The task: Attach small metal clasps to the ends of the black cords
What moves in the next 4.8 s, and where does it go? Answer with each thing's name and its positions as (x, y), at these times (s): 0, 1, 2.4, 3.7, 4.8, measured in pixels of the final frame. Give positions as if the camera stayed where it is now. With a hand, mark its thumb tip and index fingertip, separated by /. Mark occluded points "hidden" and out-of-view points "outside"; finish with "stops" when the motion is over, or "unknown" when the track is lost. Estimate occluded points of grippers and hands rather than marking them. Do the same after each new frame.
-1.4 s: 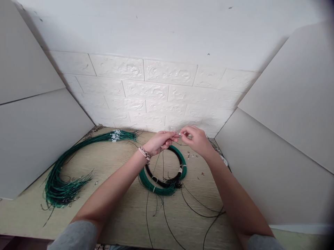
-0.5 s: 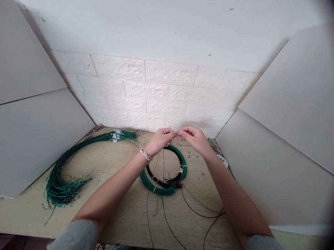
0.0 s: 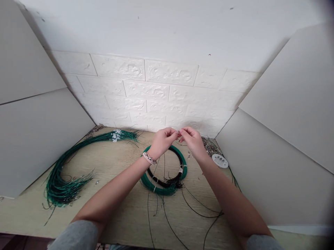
left hand: (179, 133)/(179, 138) (178, 132)/(179, 137) (178, 131)/(179, 137) (184, 135)/(181, 142) (173, 121)/(174, 126)
right hand: (180, 130)/(179, 133) (180, 130)/(179, 132) (180, 133)/(177, 133) (188, 134)/(184, 135) (189, 126)/(189, 138)

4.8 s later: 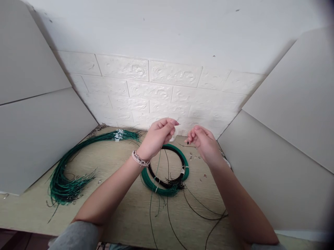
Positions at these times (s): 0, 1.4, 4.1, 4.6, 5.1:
thin black cord: (150, 208) (128, 203) (164, 200) (157, 198) (153, 215)
thin green cord: (168, 205) (216, 124) (168, 204) (161, 201) (159, 216)
left hand: (177, 122)/(177, 127) (162, 130)/(160, 131) (181, 136)/(181, 139) (174, 146)/(174, 149) (170, 149)/(170, 151)
right hand: (193, 127)/(192, 139) (228, 116)/(216, 128) unknown

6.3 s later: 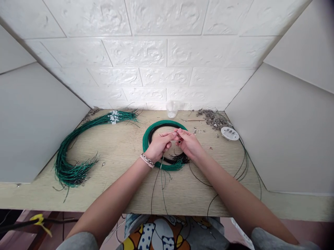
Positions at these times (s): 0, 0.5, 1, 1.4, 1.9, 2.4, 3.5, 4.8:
left hand: (178, 133)/(179, 136) (176, 133)/(176, 136) (175, 133)/(171, 139) (176, 133)/(174, 138) (177, 134)/(178, 137) (177, 134)/(179, 136) (175, 135)/(178, 138) (174, 136)/(175, 140)

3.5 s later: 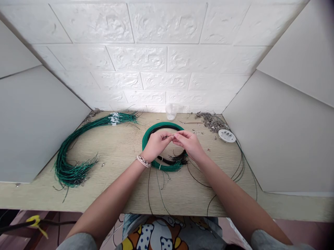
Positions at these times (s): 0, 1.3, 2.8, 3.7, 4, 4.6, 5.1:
thin black cord: (148, 190) (149, 193) (150, 192) (151, 192) (153, 191) (156, 190) (164, 190)
right hand: (175, 134)/(175, 135) (175, 136)/(175, 137) (175, 137)/(174, 137) (176, 135)/(174, 137) (177, 135)/(175, 137) (183, 129)/(182, 130) (175, 135)/(173, 133)

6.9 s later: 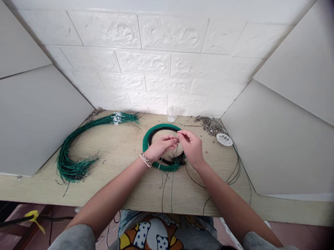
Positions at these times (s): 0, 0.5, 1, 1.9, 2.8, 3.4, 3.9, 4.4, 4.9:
thin black cord: (172, 189) (160, 189) (158, 189) stops
left hand: (178, 141)/(179, 140) (173, 138)/(175, 136) (172, 138)/(174, 136) (174, 138)/(173, 139) stops
right hand: (180, 135)/(177, 133) (177, 136)/(175, 135) (176, 136)/(175, 135) (173, 141)/(173, 144) stops

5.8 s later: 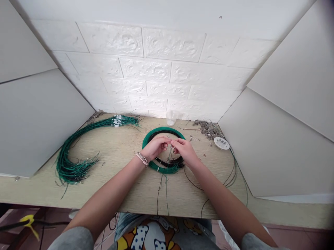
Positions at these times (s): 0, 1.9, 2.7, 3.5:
thin black cord: (159, 192) (152, 186) stops
thin green cord: (167, 194) (161, 188) stops

